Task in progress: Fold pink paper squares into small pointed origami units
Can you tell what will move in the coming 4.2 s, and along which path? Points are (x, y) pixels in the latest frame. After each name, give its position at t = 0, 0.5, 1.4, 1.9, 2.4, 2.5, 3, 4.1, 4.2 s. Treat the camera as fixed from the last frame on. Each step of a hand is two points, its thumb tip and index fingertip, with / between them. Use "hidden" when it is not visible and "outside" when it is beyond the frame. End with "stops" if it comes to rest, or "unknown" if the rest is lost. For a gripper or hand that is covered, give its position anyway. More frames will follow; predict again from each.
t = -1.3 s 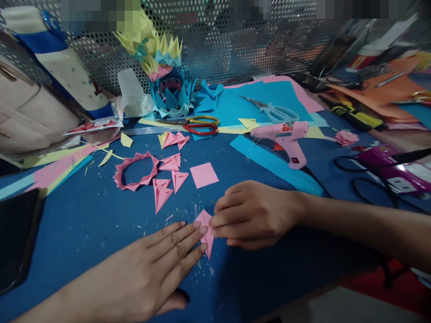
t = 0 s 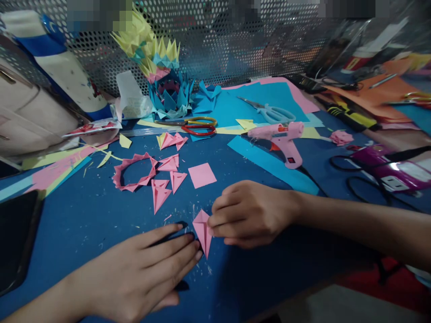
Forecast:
left hand: (185, 296)/(202, 258) (182, 299)/(200, 265) (186, 305)/(204, 261) (186, 305)/(205, 260) (188, 304)/(207, 258) (189, 305)/(208, 258) (192, 309)/(210, 257) (189, 302)/(207, 255) (190, 301)/(207, 255)
right hand: (227, 244)/(215, 237) (227, 245)/(215, 238) (214, 244)/(203, 230) (209, 239)/(199, 229) (212, 244)/(211, 244) (212, 245)/(210, 243) (206, 234)/(207, 233) (209, 253)/(205, 249) (209, 255)/(205, 250)

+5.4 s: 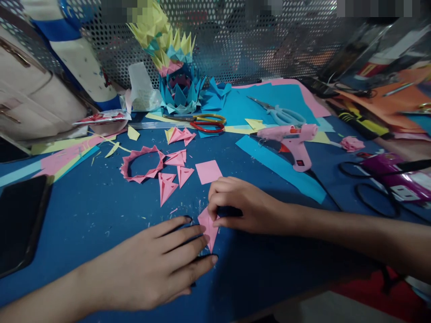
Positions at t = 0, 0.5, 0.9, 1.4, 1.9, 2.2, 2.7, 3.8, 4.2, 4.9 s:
folded pink origami paper: (209, 226) (214, 227) (214, 226) (207, 211) (205, 211) (209, 214) stops
left hand: (197, 289)/(216, 259) (201, 296)/(218, 264) (194, 256)/(214, 251) (193, 290)/(218, 259) (188, 237)/(205, 220) (189, 237)/(204, 220) (189, 232)/(205, 215) (188, 233)/(205, 214) (189, 235)/(203, 214) (191, 236)/(203, 214)
right hand: (212, 221)/(212, 218) (213, 223)/(201, 220) (212, 234)/(208, 219) (209, 217)/(230, 219) (211, 203)/(215, 203) (215, 211)/(214, 209) (217, 211)/(213, 213) (215, 214)/(211, 212) (216, 214)/(210, 211) (216, 217)/(213, 215)

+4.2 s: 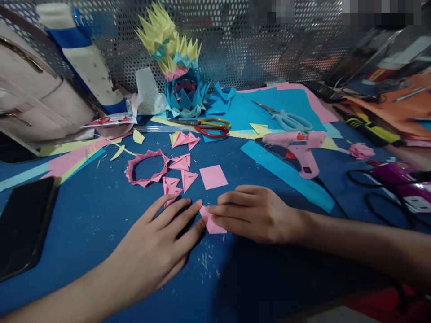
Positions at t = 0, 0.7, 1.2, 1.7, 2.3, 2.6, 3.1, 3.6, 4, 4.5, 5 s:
folded pink origami paper: (213, 222) (213, 222) (213, 222) (215, 223) (214, 221) (214, 222) (214, 224) (214, 222) (217, 227) (213, 224) (217, 212)
left hand: (193, 242)/(207, 221) (194, 244)/(207, 220) (193, 247)/(209, 222) (186, 250)/(213, 228) (186, 251)/(215, 229) (188, 255)/(214, 231) (188, 256)/(215, 230) (189, 265)/(216, 242) (185, 270)/(215, 258) (183, 228)/(208, 220) (190, 237)/(220, 227)
right hand: (221, 221)/(215, 218) (221, 225)/(218, 222) (221, 225)/(217, 221) (221, 221)/(213, 214) (239, 217)/(225, 223) (225, 215)/(213, 217) (216, 219)/(202, 214) (237, 224)/(228, 228) (238, 215)/(223, 218) (217, 223)/(210, 213) (220, 212)/(213, 203)

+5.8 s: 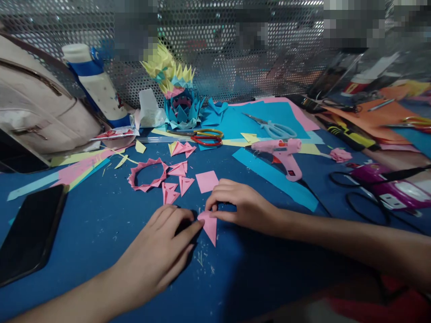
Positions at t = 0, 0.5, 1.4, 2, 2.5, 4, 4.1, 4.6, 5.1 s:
folded pink origami paper: (209, 225) (210, 228) (210, 227) (209, 227) (210, 227) (206, 237) stops
left hand: (188, 241)/(209, 223) (189, 241)/(209, 223) (191, 257)/(208, 234) (188, 256)/(208, 236) (189, 255)/(210, 237) (202, 235)/(205, 230) (201, 235)/(204, 234) (195, 235)/(202, 241) (198, 232)/(210, 235)
right hand: (208, 215)/(208, 212) (215, 220)/(212, 219) (214, 224)/(205, 218) (221, 221)/(216, 220) (226, 216)/(231, 218) (213, 239)/(212, 225) (213, 240)/(212, 227) (215, 237)/(214, 236) (211, 231)/(209, 231)

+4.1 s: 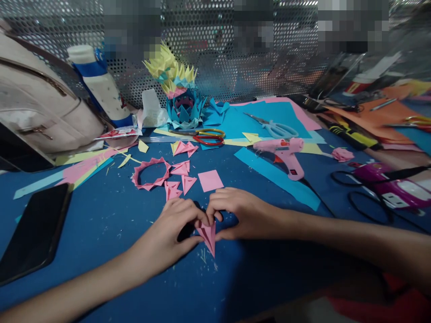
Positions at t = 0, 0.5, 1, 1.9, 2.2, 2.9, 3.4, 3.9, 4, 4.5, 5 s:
folded pink origami paper: (209, 235) (209, 235) (210, 237) (212, 236) (212, 236) (214, 238) (212, 238) (209, 225) (207, 223) (209, 226) (205, 240)
left hand: (205, 232)/(207, 232) (199, 233)/(205, 238) (201, 230)/(213, 233) (208, 228)/(202, 227) (207, 228)/(203, 227) (213, 230)/(207, 233) (208, 224)/(204, 235) (205, 218)/(203, 229) (207, 219)/(205, 232) (208, 220)/(208, 232) (194, 227)/(210, 218)
right hand: (216, 238)/(215, 225) (219, 235)/(218, 233) (214, 228)/(212, 229) (210, 227)/(212, 225) (209, 227)/(206, 223) (208, 230)/(207, 217) (208, 220)/(202, 215) (205, 231)/(223, 244) (206, 229)/(221, 244) (210, 233)/(219, 252) (209, 233)/(210, 220)

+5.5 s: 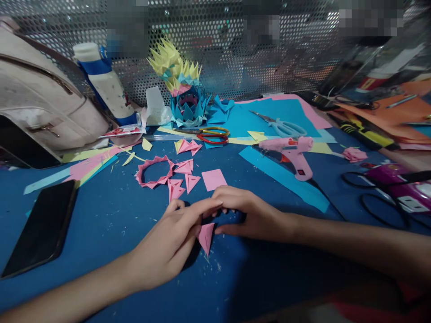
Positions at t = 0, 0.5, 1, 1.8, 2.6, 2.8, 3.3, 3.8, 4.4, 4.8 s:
left hand: (197, 225)/(221, 199) (203, 228)/(209, 226) (199, 256)/(217, 250) (196, 259)/(219, 244) (196, 260)/(218, 246) (195, 262)/(217, 249) (193, 270)/(211, 260) (196, 266)/(218, 247) (195, 265)/(217, 248) (194, 269)/(212, 254)
right hand: (214, 234)/(207, 222) (219, 231)/(216, 232) (218, 233)/(218, 232) (216, 227)/(217, 227) stops

